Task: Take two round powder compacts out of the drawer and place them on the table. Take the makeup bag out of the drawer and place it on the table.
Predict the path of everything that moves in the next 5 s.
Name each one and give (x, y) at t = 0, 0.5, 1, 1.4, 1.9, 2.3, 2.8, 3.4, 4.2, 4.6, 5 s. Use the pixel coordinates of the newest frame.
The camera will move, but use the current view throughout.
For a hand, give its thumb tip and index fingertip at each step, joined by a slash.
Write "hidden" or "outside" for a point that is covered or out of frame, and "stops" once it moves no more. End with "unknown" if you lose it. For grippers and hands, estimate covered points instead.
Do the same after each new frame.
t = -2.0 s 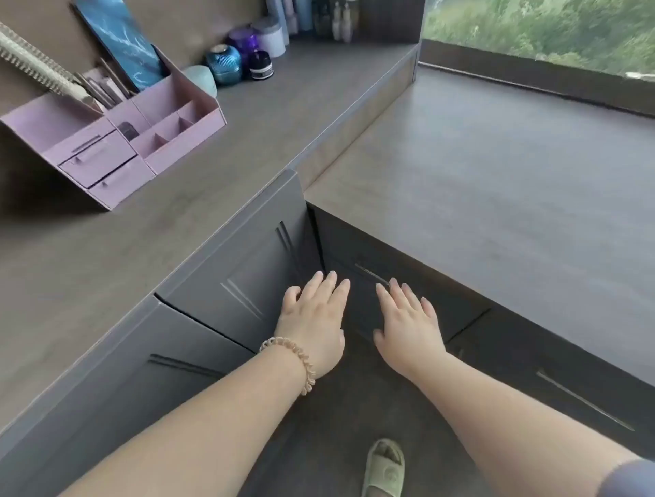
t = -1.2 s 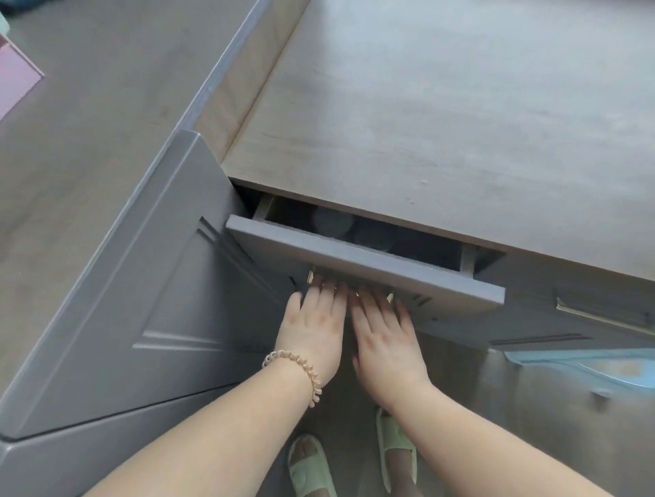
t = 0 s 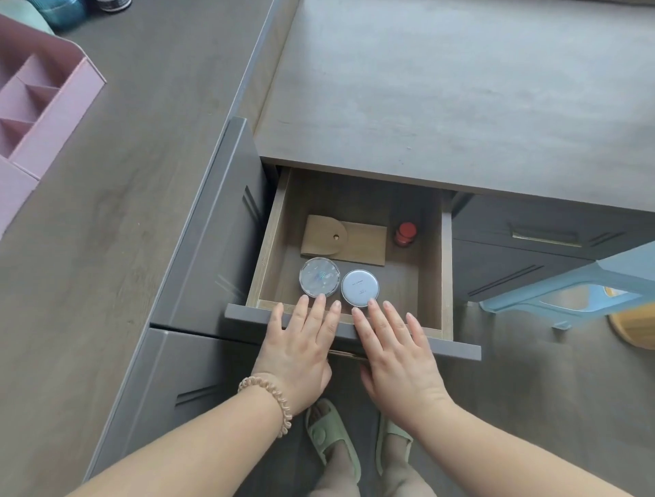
round compact with textured lid: (319, 277) (319, 277) (334, 280) (428, 184) outside outside outside stops
round smooth silver compact: (360, 288) (360, 288) (358, 285) (490, 189) outside outside outside stops
beige makeup pouch: (344, 241) (344, 241) (344, 241) (344, 241) (344, 241) (344, 241) (344, 241) (344, 241) (335, 244) (331, 227) (562, 78)
left hand: (326, 357)/(329, 299) (339, 283)/(326, 233) (328, 295)/(324, 265) (441, 215)/(424, 146) outside outside outside (546, 167)/(515, 123) (344, 277)/(321, 255) (343, 232)/(320, 225) (535, 127)/(486, 87)
right hand: (366, 371)/(362, 313) (363, 295)/(355, 250) (369, 296)/(353, 259) (480, 220)/(498, 155) outside outside outside (590, 169)/(570, 136) (365, 256)/(343, 230) (366, 249)/(341, 227) (571, 112)/(582, 64)

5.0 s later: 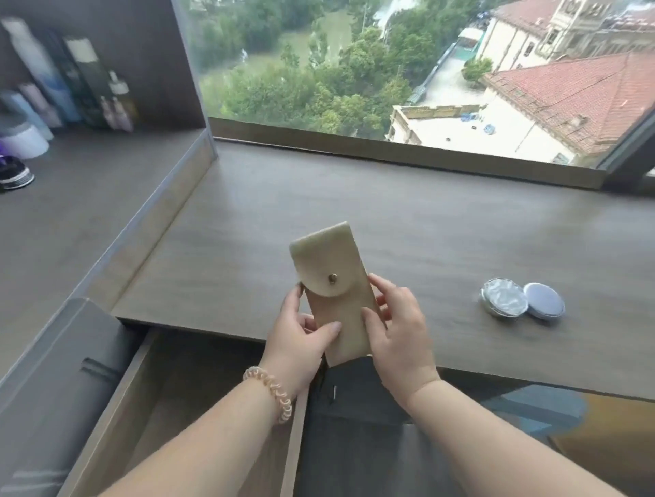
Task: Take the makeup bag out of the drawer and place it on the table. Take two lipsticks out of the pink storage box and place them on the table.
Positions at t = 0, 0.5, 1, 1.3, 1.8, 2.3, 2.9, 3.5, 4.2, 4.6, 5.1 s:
beige makeup pouch: (337, 294) (610, 300) (625, 322) (619, 324) (630, 326) stops
left hand: (339, 321)/(305, 278) (632, 319)/(597, 272) (645, 334)/(615, 314) (641, 332)/(613, 312) (546, 323)/(530, 283) (201, 487)/(136, 427) outside outside outside outside outside
right hand: (366, 310)/(364, 275) (641, 319)/(649, 292) outside (647, 343)/(651, 319) (549, 329)/(542, 296) (277, 447)/(242, 370) outside outside outside outside outside

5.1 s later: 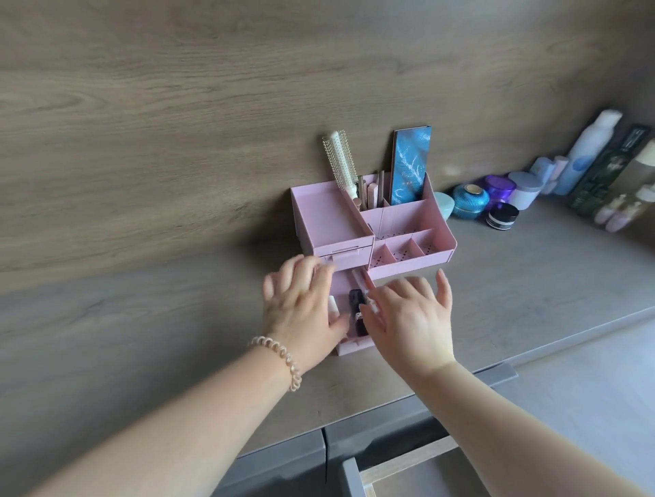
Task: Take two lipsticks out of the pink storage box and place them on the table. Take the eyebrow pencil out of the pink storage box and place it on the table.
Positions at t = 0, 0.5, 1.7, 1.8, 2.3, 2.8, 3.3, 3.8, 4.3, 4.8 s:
red lipstick in black case: (359, 313) (352, 305) hidden hidden hidden outside outside stops
pink lipstick with pale cap: (334, 308) hidden hidden hidden hidden outside outside stops
left hand: (342, 316)/(331, 274) (337, 316)/(327, 307) unknown
right hand: (367, 306)/(375, 307) (356, 307)/(365, 293) unknown

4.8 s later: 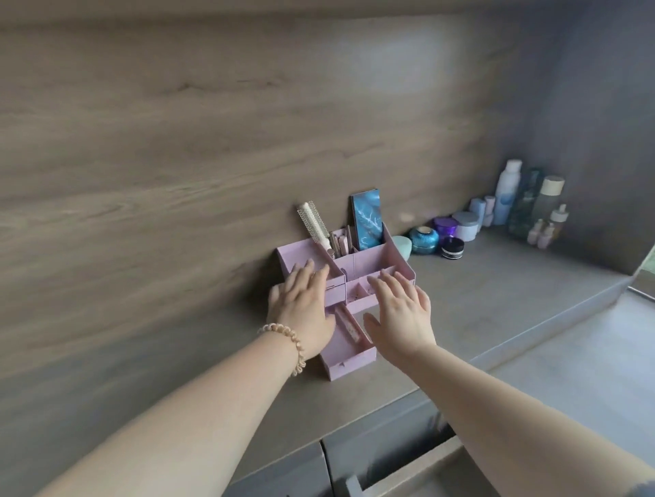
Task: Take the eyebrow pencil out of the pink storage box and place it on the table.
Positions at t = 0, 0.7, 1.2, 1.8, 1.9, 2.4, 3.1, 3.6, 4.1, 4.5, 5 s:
pair of dark eyebrow pencils: (349, 239) (349, 239) (346, 237) (343, 235) (343, 236) (350, 222) (482, 288) hidden hidden hidden hidden
left hand: (330, 307)/(324, 260) (341, 260)/(317, 237) (340, 259)/(320, 239) (341, 260)/(320, 239) (339, 260)/(320, 239) (344, 260)/(317, 236) (445, 294)/(452, 291) unknown
right hand: (366, 310)/(369, 274) (353, 246)/(351, 240) (331, 235)/(333, 235) (341, 233)/(343, 231) (341, 232)/(344, 232) (361, 196)/(357, 195) (538, 287)/(525, 278) unknown

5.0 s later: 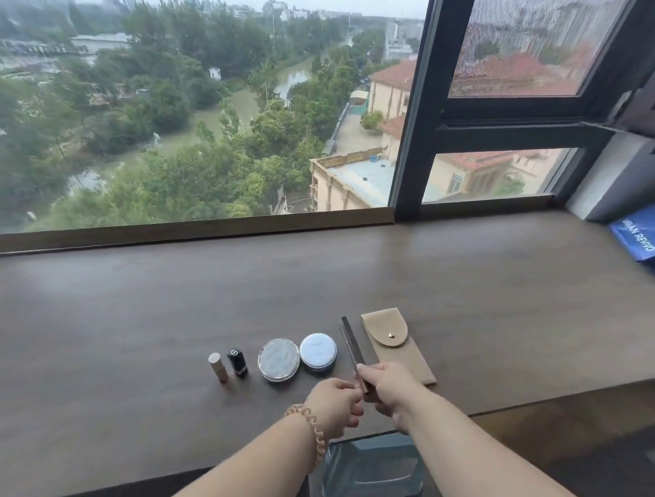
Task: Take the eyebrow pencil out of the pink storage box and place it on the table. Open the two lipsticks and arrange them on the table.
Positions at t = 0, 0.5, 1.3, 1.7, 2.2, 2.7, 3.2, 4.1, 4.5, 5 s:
red lipstick in black case: (238, 363) (238, 363) (238, 363) (238, 363) (247, 340) (275, 285) (266, 293) (247, 298) (239, 321) (233, 316)
black square lipstick cap: (235, 358) (235, 358) (235, 358) (235, 358) (240, 334) (257, 264) (239, 270) (210, 297) (204, 312) (199, 315)
pair of dark eyebrow pencils: (354, 353) (346, 341) (351, 332) (349, 346) stops
left hand: (359, 391)/(363, 393) (358, 377)/(356, 377) (342, 354)/(331, 356) (228, 351)/(217, 351) (217, 338)/(210, 324) (272, 270)/(269, 275) (254, 256)/(249, 284) (250, 294)/(236, 292) (237, 307)/(233, 307) (233, 308)/(229, 309)
right hand: (357, 367)/(358, 382) (350, 355)/(350, 364) (350, 333)/(350, 325) (263, 348)/(260, 336) (232, 342)/(235, 339) (248, 284)/(259, 269) (244, 291)/(266, 308) (232, 306)/(243, 310) (225, 320)/(236, 301) (218, 336)/(231, 303)

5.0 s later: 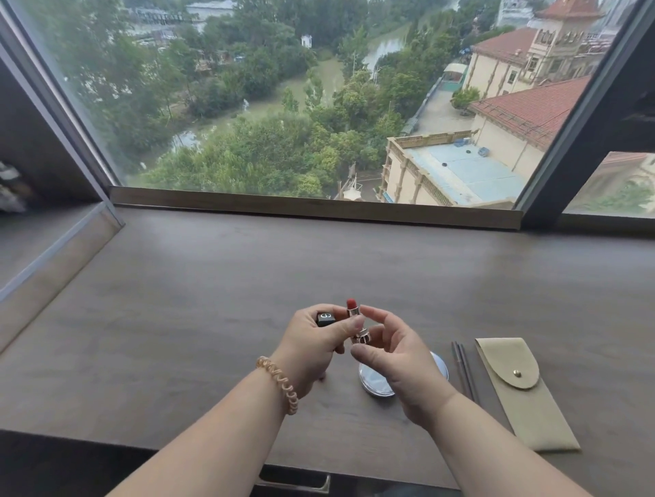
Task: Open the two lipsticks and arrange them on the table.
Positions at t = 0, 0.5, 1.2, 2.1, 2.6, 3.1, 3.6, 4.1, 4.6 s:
red lipstick in black case: (357, 326) (355, 340) (349, 362) stops
black square lipstick cap: (325, 320) (325, 341) (331, 386) (338, 381) (343, 386) stops
pink lipstick with pale cap: (322, 376) (322, 376) (322, 376) (322, 376) (314, 348) (406, 293) (470, 262) (447, 277) (420, 280)
left hand: (362, 319)/(359, 320) (358, 344)/(351, 332) (338, 392)/(327, 383) (333, 386)/(325, 375) (321, 347)/(316, 350) (419, 297)/(396, 310) (475, 243)/(464, 298) (447, 264)/(435, 299) (419, 272)/(409, 297)
right hand: (346, 349)/(355, 310) (346, 352)/(345, 345) (343, 370)/(345, 361) (349, 373)/(345, 339) (356, 386)/(354, 337) (422, 252)/(421, 289) (490, 213)/(477, 280) (450, 229)/(447, 291) (412, 275)/(417, 278)

